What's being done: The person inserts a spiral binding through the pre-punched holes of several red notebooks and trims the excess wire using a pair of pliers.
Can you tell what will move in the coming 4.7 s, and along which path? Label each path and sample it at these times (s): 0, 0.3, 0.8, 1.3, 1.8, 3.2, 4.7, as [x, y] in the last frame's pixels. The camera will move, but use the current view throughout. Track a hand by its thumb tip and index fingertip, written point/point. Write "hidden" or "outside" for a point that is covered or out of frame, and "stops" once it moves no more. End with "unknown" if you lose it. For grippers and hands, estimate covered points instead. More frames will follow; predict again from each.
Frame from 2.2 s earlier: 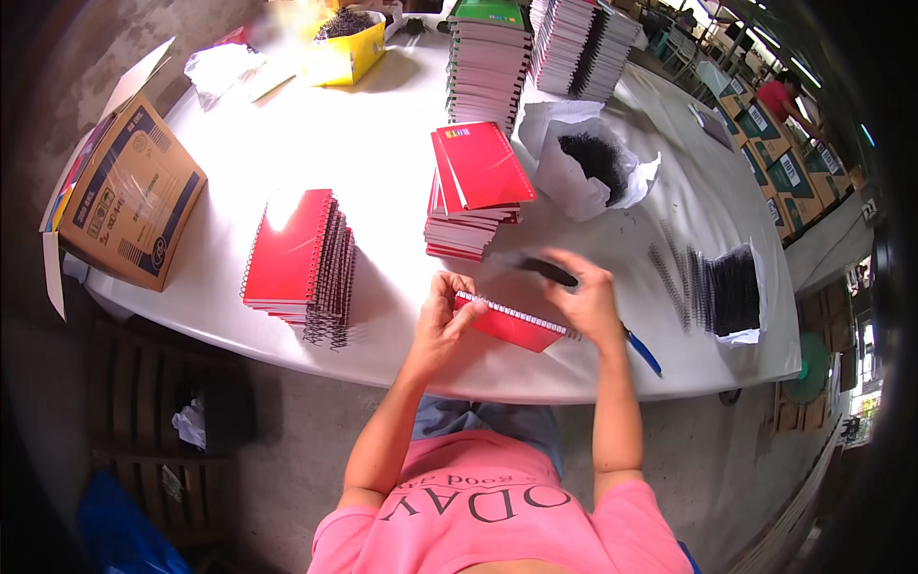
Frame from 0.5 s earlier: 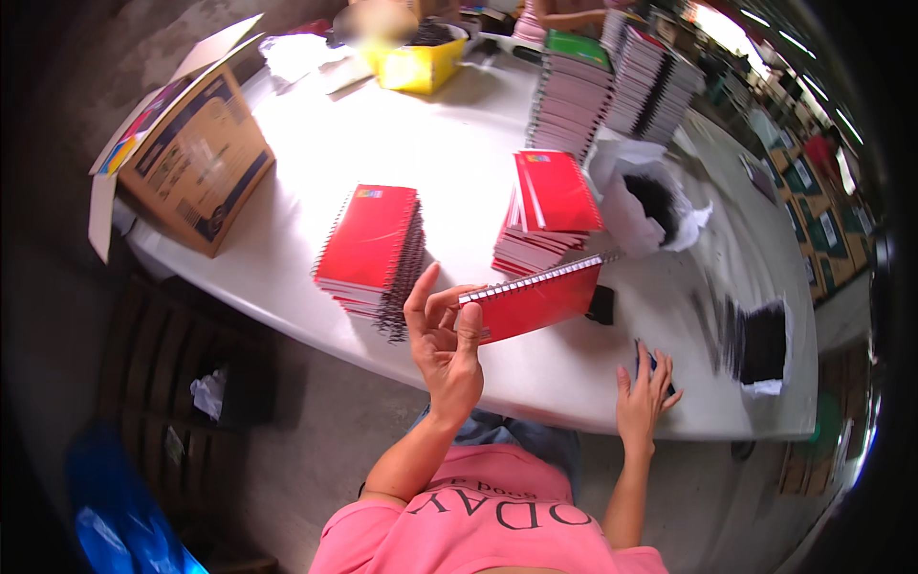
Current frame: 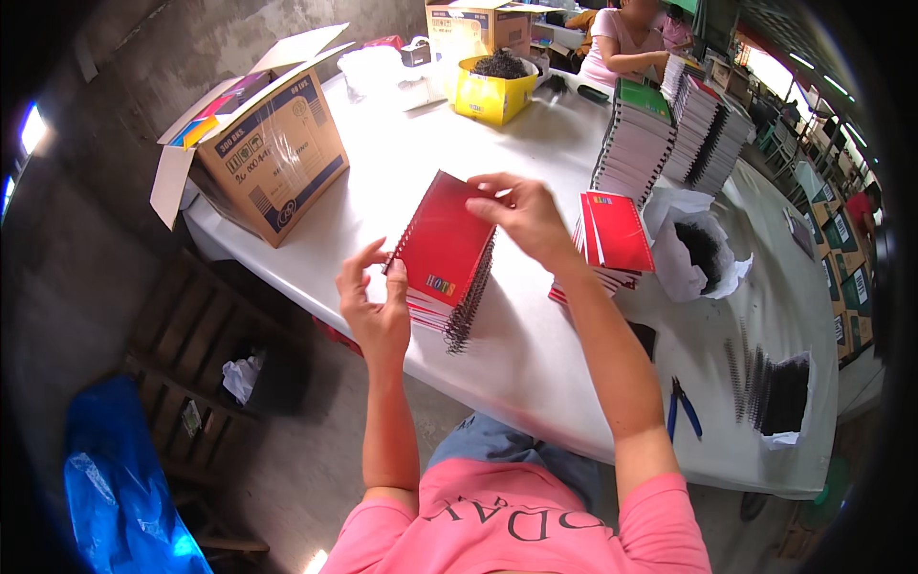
red notebook: [620, 231] [620, 231] [652, 210] [589, 368] stops
black rubber pad: [641, 340] [641, 340] [641, 340] [641, 340] [641, 340] [619, 323] [639, 373]
left hand: [399, 264]/[381, 242] [408, 270]/[397, 254] [567, 327]/[557, 290] [599, 382]/[602, 347] [612, 386]/[595, 358] [611, 390]/[592, 360] [600, 383]/[569, 326]
right hand: [470, 209]/[469, 187] [486, 219]/[493, 188] [657, 228]/[670, 225] [685, 364]/[704, 341] [685, 374]/[683, 357] [635, 348]/[628, 320] [617, 358]/[611, 347]

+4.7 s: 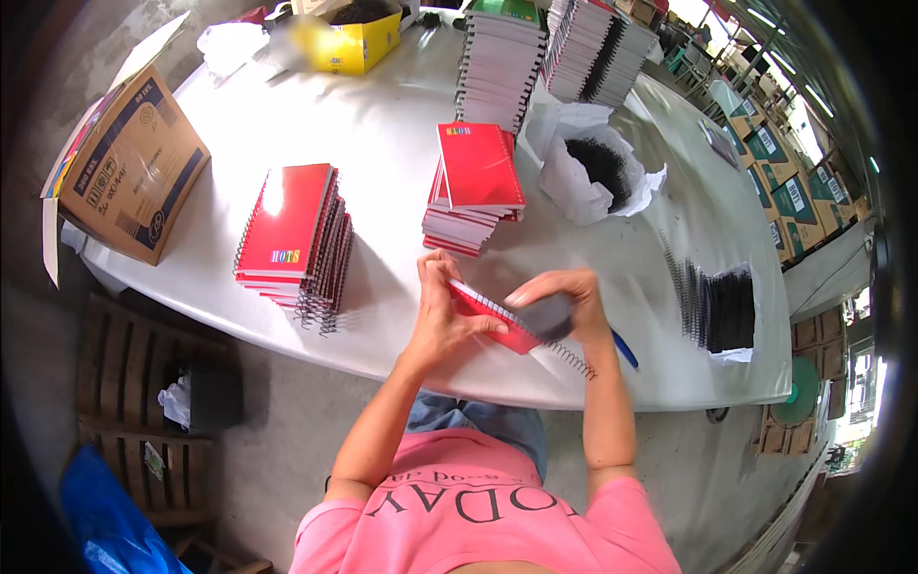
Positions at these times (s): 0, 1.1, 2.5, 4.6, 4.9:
red notebook: [492, 316] [498, 310] [390, 275] [282, 224] [276, 221]
black rubber pad: [545, 316] [560, 251] stops
blue-handled pliers: [621, 346] [597, 347] [602, 359] stops
black spiral coil: [542, 336] [514, 295] [381, 245] [324, 228] [311, 225]
left hand: [507, 328]/[458, 270] [482, 302]/[427, 247] [315, 302]/[291, 274] [243, 246]/[245, 224] [233, 239]/[246, 223]
right hand: [521, 298]/[510, 287] [595, 368]/[606, 338] [491, 307]/[495, 232] [316, 154]/[315, 161] [312, 143]/[301, 173]

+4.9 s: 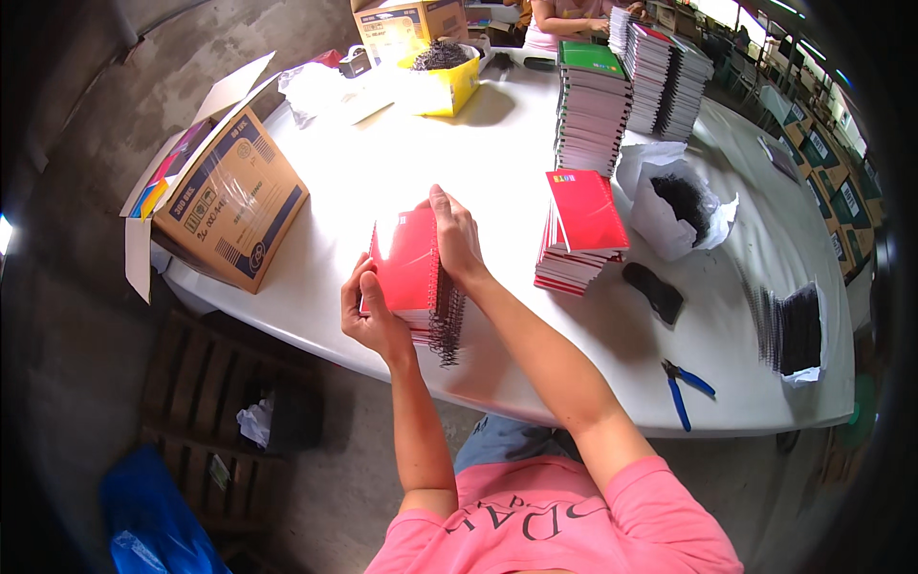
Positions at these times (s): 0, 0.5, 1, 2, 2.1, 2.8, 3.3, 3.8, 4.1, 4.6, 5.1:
red notebook: [588, 211] [591, 208] [608, 336] [586, 355] [589, 355] [584, 350] [590, 351] [588, 356] [586, 352] [595, 347] [581, 336]
black rubber pad: [654, 291] [654, 291] [654, 291] [654, 291] [654, 291] [654, 291] [650, 285] [658, 362] [633, 327] [647, 330] [632, 353]
black spiral coil: hidden hidden hidden [659, 353] [659, 358] [649, 367] [648, 360] [633, 366] [632, 361] [636, 364] [644, 380]
left hand: [361, 274]/[368, 259] [305, 371]/[288, 327] [600, 350]/[610, 312] [612, 368]/[590, 342] [612, 368]/[591, 342] [609, 362]/[589, 339] [615, 365]/[585, 336] [606, 369]/[582, 339] [610, 369]/[582, 342] [610, 362]/[583, 331] [605, 363]/[579, 328]
right hand: [434, 189]/[418, 215] [596, 214]/[619, 204] [617, 352]/[619, 327] [653, 352]/[644, 341] [647, 353]/[639, 344] [635, 366]/[639, 347] [662, 310]/[661, 278] [644, 355]/[640, 348] [632, 335]/[625, 329] [636, 330]/[629, 320] [625, 342]/[615, 335]

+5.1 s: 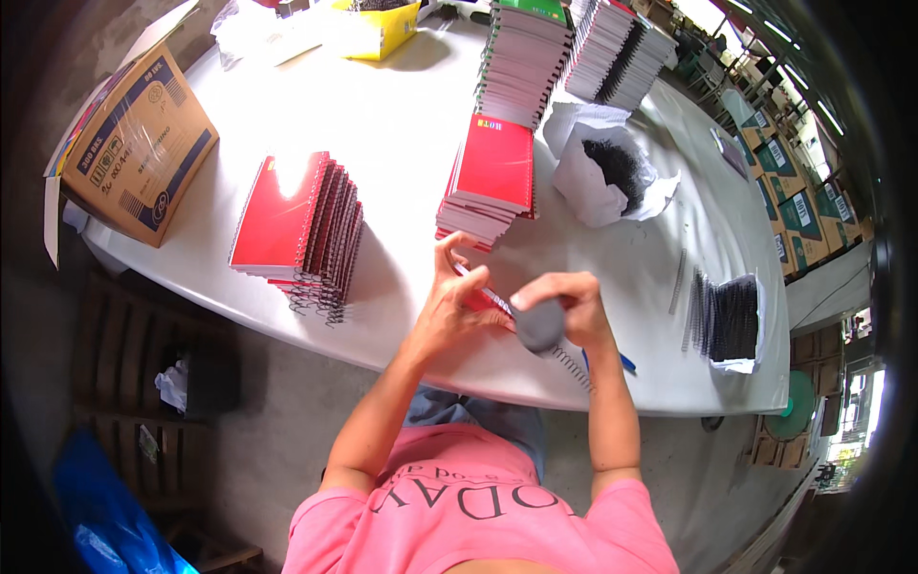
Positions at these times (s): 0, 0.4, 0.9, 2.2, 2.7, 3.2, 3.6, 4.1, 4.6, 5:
red notebook: [485, 298] [503, 311] [502, 308] [495, 331] [506, 336] [507, 318] [503, 294] [513, 286] [471, 276] [291, 217]
black rubber pad: [539, 323] [545, 297] [543, 293] [540, 327] [503, 295] [545, 282] stops
blue-handled pliers: [621, 362] [621, 362] [621, 362] [621, 362] [621, 362] [597, 367] [540, 330] [502, 359] [607, 346] [618, 354]
black spiral coil: [556, 352] [552, 334] [553, 334] [537, 354] [522, 340] [523, 302] [514, 278] [525, 277] [478, 249] [254, 194]
left hand: [512, 330]/[483, 290] [516, 321]/[462, 253] [515, 316]/[461, 259] [500, 338]/[463, 292] [500, 336]/[463, 293] [481, 296]/[450, 245] [482, 295]/[411, 235] [480, 304]/[404, 244] [399, 283]/[331, 239] [231, 287]/[175, 269]
right hand: [535, 308]/[522, 301] [524, 296]/[518, 281] [516, 284]/[510, 280] [519, 322]/[513, 309] [512, 301]/[505, 287] [584, 380]/[607, 351] [521, 361]/[533, 320] [526, 363]/[496, 334] [586, 350]/[610, 325] [361, 162]/[376, 118]

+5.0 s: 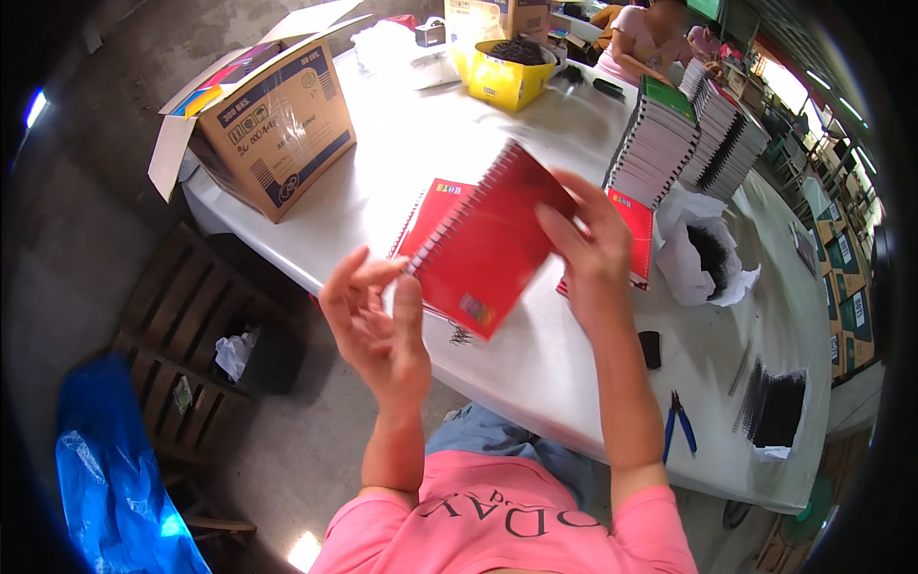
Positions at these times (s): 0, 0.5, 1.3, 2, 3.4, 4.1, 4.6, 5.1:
red notebook: [488, 240] [452, 231] stops
red notebook: [633, 234] [633, 234] [642, 234] [595, 372] [586, 359] [595, 368] [590, 376] [588, 376]
black rubber pad: [648, 349] [648, 349] [648, 349] [648, 349] [648, 349] [648, 349] [629, 339] [644, 382]
black spiral coil: [462, 210] [420, 216] stops
left hand: [409, 281]/[353, 248] [386, 231]/[408, 218] [511, 333]/[471, 284] [584, 378]/[606, 345] [610, 385]/[599, 354] [611, 388]/[600, 351] [606, 394]/[591, 359] [601, 393]/[587, 360]
right hand: [541, 211]/[552, 175] [489, 173]/[471, 198] [629, 242]/[686, 214] [613, 401]/[649, 334] [627, 390]/[627, 372] [630, 386]/[633, 368] [645, 355]/[640, 333] [640, 374]/[633, 364]

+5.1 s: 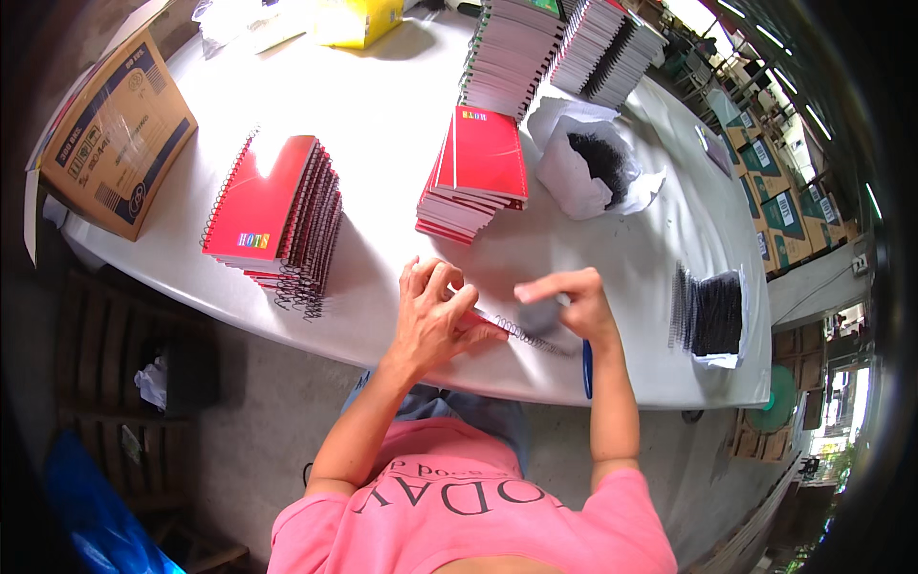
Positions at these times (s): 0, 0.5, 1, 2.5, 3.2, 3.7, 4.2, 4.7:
red notebook: [473, 320] [470, 300] [468, 305] [476, 302] [476, 309] [484, 274] [473, 264] [478, 287]
black rubber pad: [542, 317] [549, 328] [510, 305] [471, 294] [561, 259] stops
blue-handled pliers: [587, 366] [587, 366] [587, 366] [587, 366] [587, 366] [539, 358] [510, 355] [589, 344]
black spiral coil: [528, 336] [527, 335] [537, 351] [508, 321] [493, 298] [496, 270] [489, 267] [490, 259]
left hand: [496, 335]/[469, 301] [494, 318]/[457, 281] [490, 333]/[458, 294] [483, 319]/[434, 255] [457, 285]/[451, 278] [471, 290]/[467, 265] [466, 298]/[473, 271] [407, 264]/[412, 240]
right hand: [537, 306]/[525, 297] [532, 316]/[519, 308] [523, 297]/[504, 289] [479, 280]/[463, 270] [577, 299]/[604, 263] [520, 370]/[533, 333] [495, 367]/[498, 326] [582, 355]/[598, 332]

